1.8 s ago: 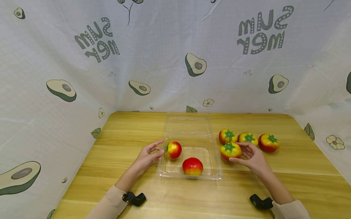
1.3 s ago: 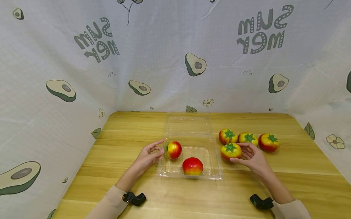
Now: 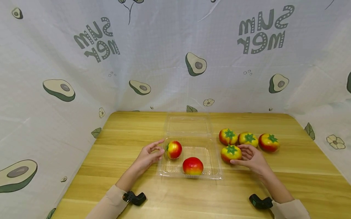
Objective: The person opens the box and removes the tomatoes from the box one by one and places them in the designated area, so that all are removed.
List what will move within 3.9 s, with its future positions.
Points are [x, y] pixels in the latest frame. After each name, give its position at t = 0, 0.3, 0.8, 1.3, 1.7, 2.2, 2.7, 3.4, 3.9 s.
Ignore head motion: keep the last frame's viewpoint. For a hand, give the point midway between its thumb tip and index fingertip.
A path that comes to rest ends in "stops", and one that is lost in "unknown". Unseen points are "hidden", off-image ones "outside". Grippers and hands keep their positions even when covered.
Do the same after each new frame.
right hand: [242, 155] [242, 155] [242, 156] [244, 155] [248, 151] [248, 146] [234, 149] [215, 156] [205, 158]

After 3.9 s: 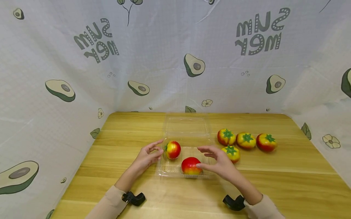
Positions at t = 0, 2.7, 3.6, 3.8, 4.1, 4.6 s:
right hand: [203, 158] [193, 164] stops

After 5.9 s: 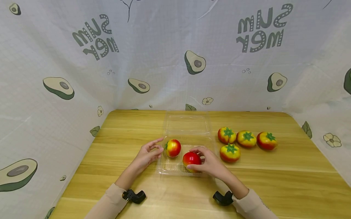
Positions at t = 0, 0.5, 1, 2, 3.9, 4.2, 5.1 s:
red and yellow tomato: [192, 161] [192, 161] [192, 161] [194, 159] [208, 151] [212, 151] [228, 148]
right hand: [196, 160] [196, 160] [197, 160] [199, 158] [219, 153] [224, 153] [241, 150]

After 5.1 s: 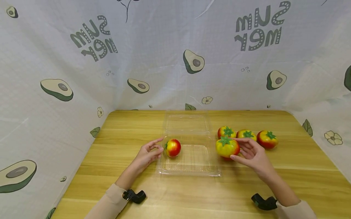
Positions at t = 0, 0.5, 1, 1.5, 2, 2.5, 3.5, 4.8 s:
red and yellow tomato: [228, 147] [238, 145] [246, 144] [251, 144] [252, 144] [253, 147] [252, 152] [252, 155]
right hand: [241, 149] [253, 148] [260, 148] [265, 149] [267, 149] [267, 152] [266, 155] [266, 155]

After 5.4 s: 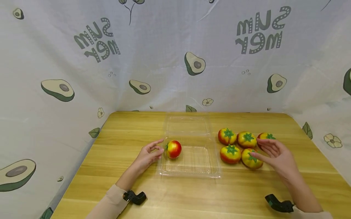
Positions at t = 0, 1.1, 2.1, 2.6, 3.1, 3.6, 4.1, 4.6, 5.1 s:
right hand: [264, 147] [237, 139] [210, 139] [197, 141] [187, 143] [181, 145] [179, 147] stops

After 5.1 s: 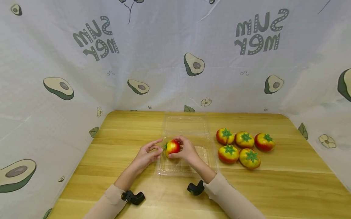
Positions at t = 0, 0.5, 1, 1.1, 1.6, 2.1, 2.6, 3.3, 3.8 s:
red and yellow tomato: [173, 148] [173, 149] [174, 149] [174, 149] [175, 148] [177, 146] [180, 145] [185, 143] [192, 145]
right hand: [177, 149] [178, 149] [178, 149] [178, 150] [179, 149] [182, 146] [187, 143] [193, 142] [200, 145]

